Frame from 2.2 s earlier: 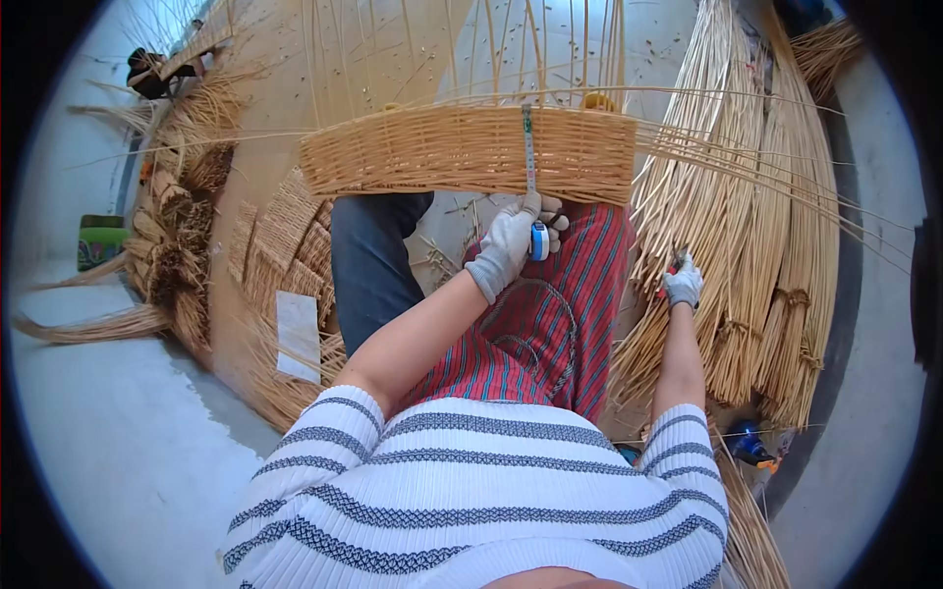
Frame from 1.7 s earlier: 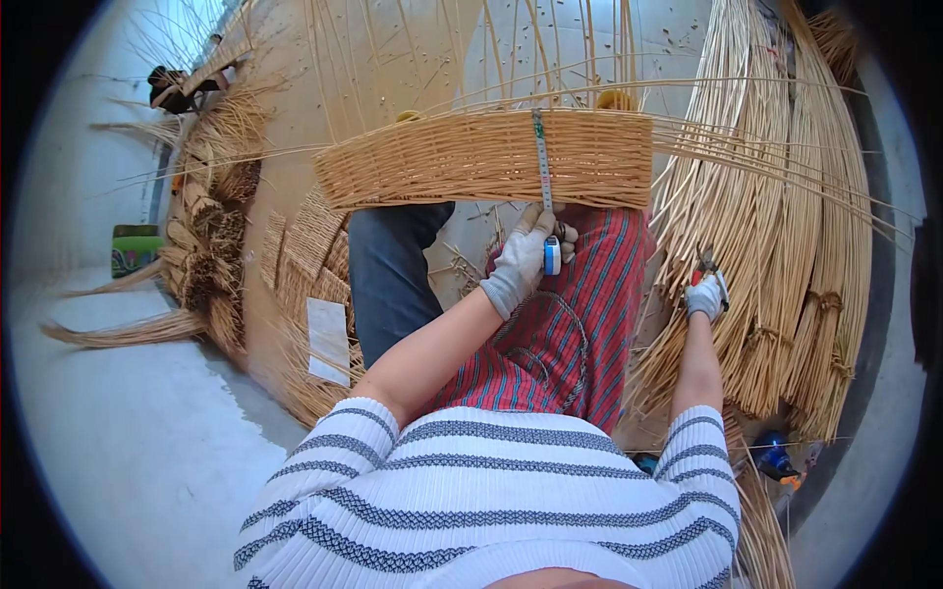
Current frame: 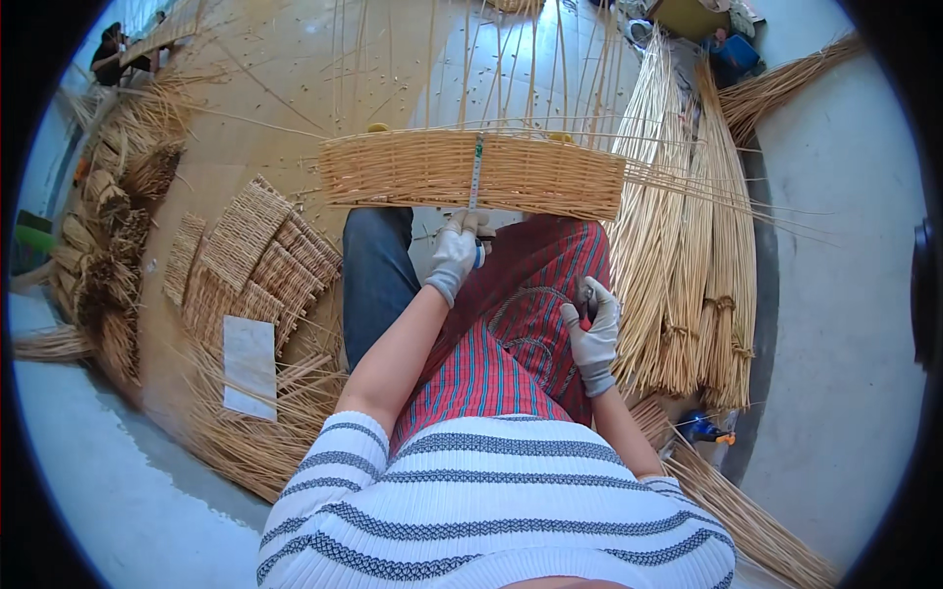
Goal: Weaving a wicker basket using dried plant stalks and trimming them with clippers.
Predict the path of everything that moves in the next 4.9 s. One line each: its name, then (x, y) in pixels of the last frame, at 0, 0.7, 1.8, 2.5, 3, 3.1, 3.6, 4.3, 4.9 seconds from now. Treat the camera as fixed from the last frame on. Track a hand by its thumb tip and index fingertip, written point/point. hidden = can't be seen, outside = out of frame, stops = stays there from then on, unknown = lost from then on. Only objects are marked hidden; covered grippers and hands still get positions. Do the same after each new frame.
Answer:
blue tape measure: (479, 253) (481, 252) (453, 251) (420, 253) (423, 251) (421, 253) (420, 257) (371, 194) (361, 196)
red-handled clippers: (586, 300) (582, 300) (583, 296) (590, 288) (597, 278) (598, 277) (593, 280) (481, 233) (394, 202)
left hand: (476, 209)/(488, 216) (478, 212)/(486, 213) (449, 210)/(459, 216) (407, 215)/(415, 218) (411, 213)/(414, 216) (412, 216)/(415, 218) (413, 221)/(418, 222) (356, 153)/(368, 158) (357, 146)/(358, 145)
right hand: (569, 306)/(592, 283) (565, 305)/(592, 279) (564, 303)/(593, 276) (570, 294)/(599, 269) (573, 291)/(605, 266) (574, 290)/(605, 264) (575, 289)/(603, 264) (498, 222)/(484, 205) (406, 198)/(395, 169)

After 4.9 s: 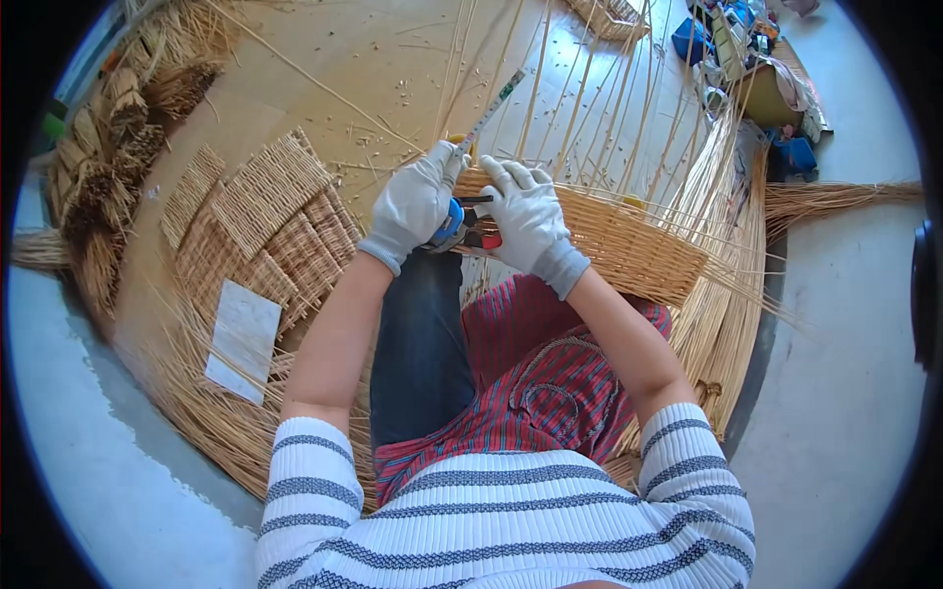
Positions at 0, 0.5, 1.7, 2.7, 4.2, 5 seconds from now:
blue tape measure: (446, 222) (444, 238) hidden hidden (417, 232) (408, 234)
red-handled clippers: (474, 236) (502, 276) (588, 306) (450, 167) (423, 77) (590, 185)
left hand: (461, 163)/(459, 159) (445, 183)/(453, 188) (472, 255)/(481, 257) (409, 136)/(415, 143) (453, 171)/(423, 141) (453, 168)/(442, 152)
right hand: (489, 235)/(488, 198) (515, 273)/(507, 240) (565, 322)/(593, 293) (471, 194)/(488, 167) (390, 115)/(403, 95) (536, 179)/(552, 182)

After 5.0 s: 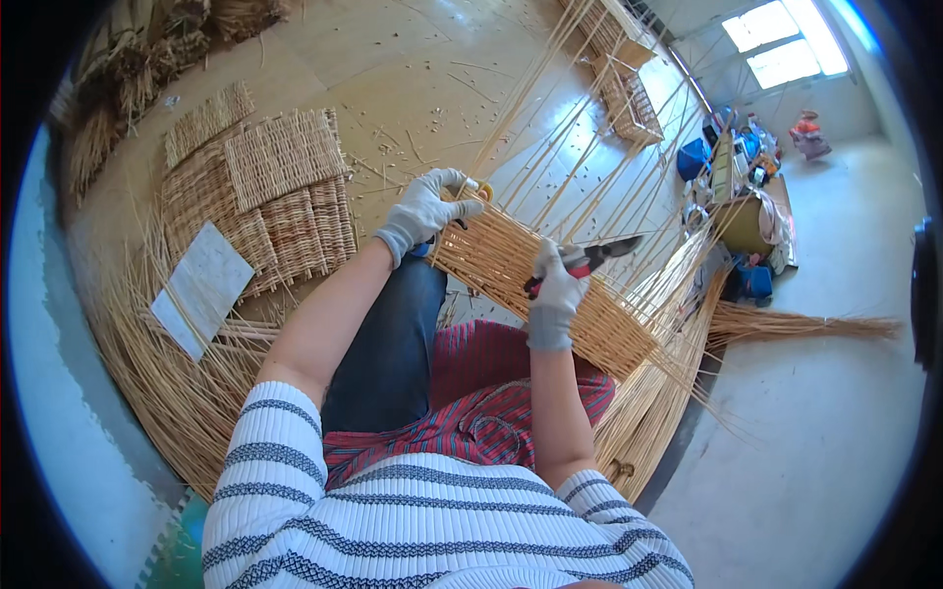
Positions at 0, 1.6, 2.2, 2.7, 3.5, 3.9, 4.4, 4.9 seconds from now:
blue tape measure: (420, 249) hidden hidden (549, 316) hidden hidden (204, 361) (304, 347)
red-handled clippers: (586, 261) (652, 215) (593, 235) (608, 240) (544, 228) (566, 288) (504, 247) (486, 302)
woven wicker panel with long stakes: (545, 283) (555, 293) (537, 286) (539, 284) (530, 285) (522, 277) (555, 295) (554, 298)
thin dried stalk: hidden hidden hidden hidden (647, 318) (709, 325) (161, 228) hidden
left hand: (483, 208)/(476, 191) (481, 196)/(478, 191) (605, 283)/(605, 267) (607, 314)/(604, 302) (597, 289)/(595, 287) (611, 288)/(610, 284) (207, 290)/(205, 291) (329, 365)/(309, 317)
right hand: (545, 242)/(556, 249) (621, 236)/(661, 225) (621, 224)/(615, 217) (615, 260)/(632, 253) (556, 247)/(580, 236) (574, 323)/(568, 308) (527, 264)/(531, 245) (473, 328)/(474, 320)

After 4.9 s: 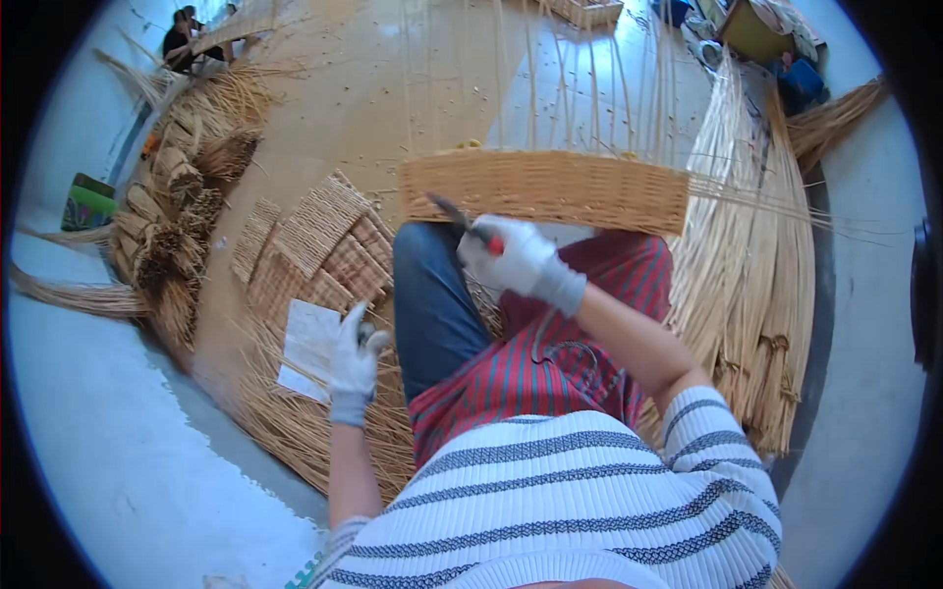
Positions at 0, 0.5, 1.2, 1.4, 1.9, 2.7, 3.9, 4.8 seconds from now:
blue tape measure: (364, 337) (436, 313) (533, 279) (537, 282) (539, 284) (562, 283) (488, 189) (471, 193)
red-handled clippers: (471, 227) (504, 359) (681, 285) (690, 287) (691, 290) (690, 291) (537, 144) (703, 163)
left hand: (384, 342)/(363, 315) (515, 371)/(511, 334) (525, 226)/(540, 239) (529, 236)/(539, 239) (530, 236)/(540, 237) (559, 236)/(568, 239) (478, 145)/(486, 144) (466, 146)/(472, 147)
right hand: (471, 253)/(473, 247) (500, 395)/(495, 377) (658, 290)/(652, 289) (665, 288)/(658, 286) (666, 290)/(659, 285) (665, 292)/(657, 286) (559, 146)/(560, 134) (704, 183)/(708, 181)

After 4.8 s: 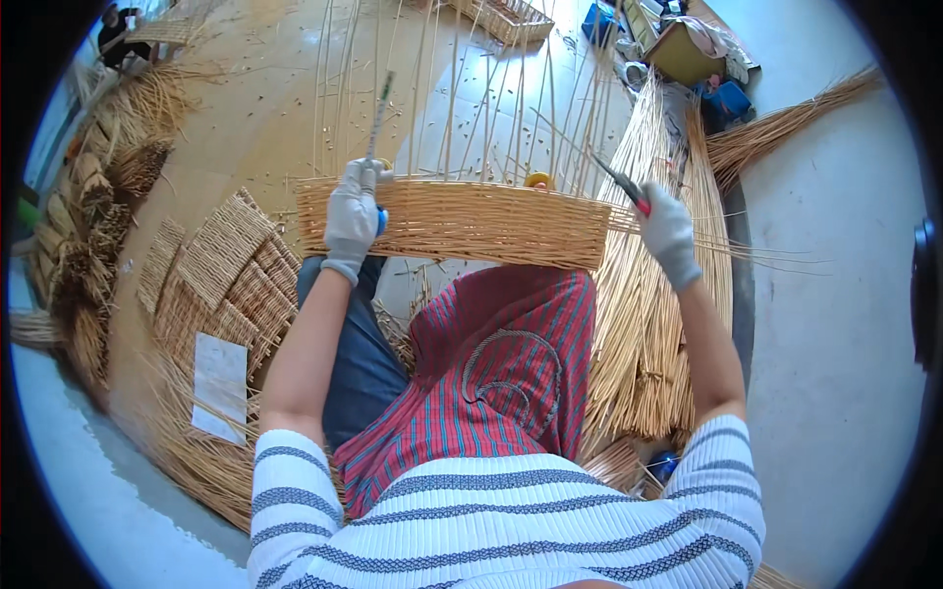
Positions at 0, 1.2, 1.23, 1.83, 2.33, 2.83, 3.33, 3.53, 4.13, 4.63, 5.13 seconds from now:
blue tape measure: (380, 221) (497, 305) (497, 305) (476, 305) (481, 308) stops
red-handled clippers: (629, 188) (585, 309) (587, 307) (586, 314) (590, 323) (594, 326) (589, 331) (592, 333) stops
thin dried stalk: (637, 196) (486, 432) stops
left hand: (377, 169)/(383, 169) (490, 263)/(498, 268) (487, 261)/(496, 266) (474, 260)/(482, 264) (478, 263)/(486, 266) (479, 263)/(487, 267) (475, 267)/(483, 267) (474, 268)/(483, 268) (474, 270)/(486, 275) (469, 269)/(481, 280) (476, 267)/(489, 278)
right hand: (629, 208)/(633, 206) (562, 324)/(558, 327) (562, 324)/(558, 327) (563, 327)/(558, 325) (567, 329)/(562, 325) (568, 331)/(564, 324) (565, 334)/(562, 330) (567, 336)/(564, 331) stops

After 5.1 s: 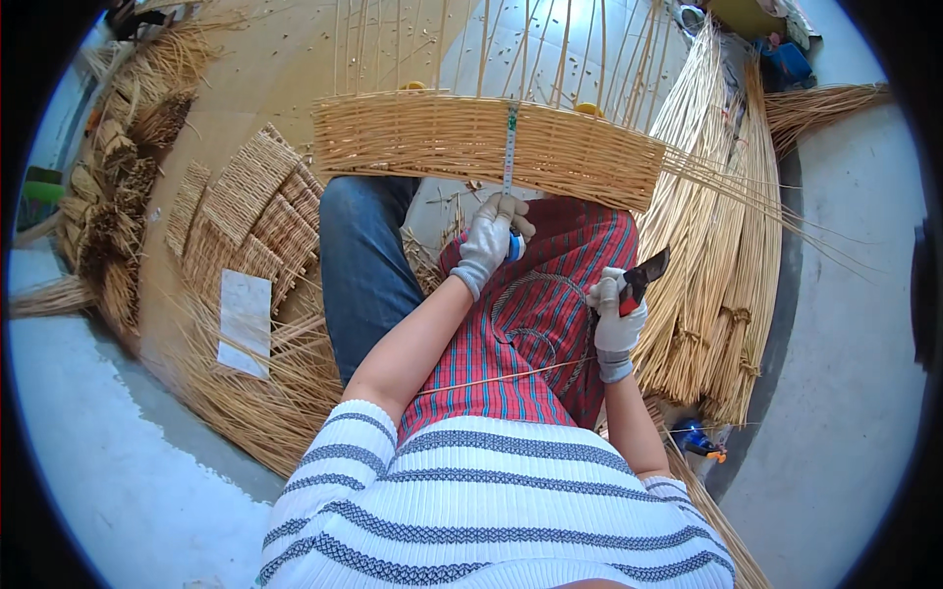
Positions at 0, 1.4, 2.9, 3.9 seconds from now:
blue tape measure: (514, 246) (559, 248) hidden (623, 207)
red-handled clippers: (638, 281) (645, 285) (598, 110) (656, 296)
left hand: (509, 196)/(523, 209) (561, 204)/(569, 205) (516, 129)/(527, 110) (623, 166)/(635, 184)
right hand: (610, 279)/(606, 272) (615, 283)/(610, 275) (630, 136)/(630, 121) (640, 301)/(624, 294)

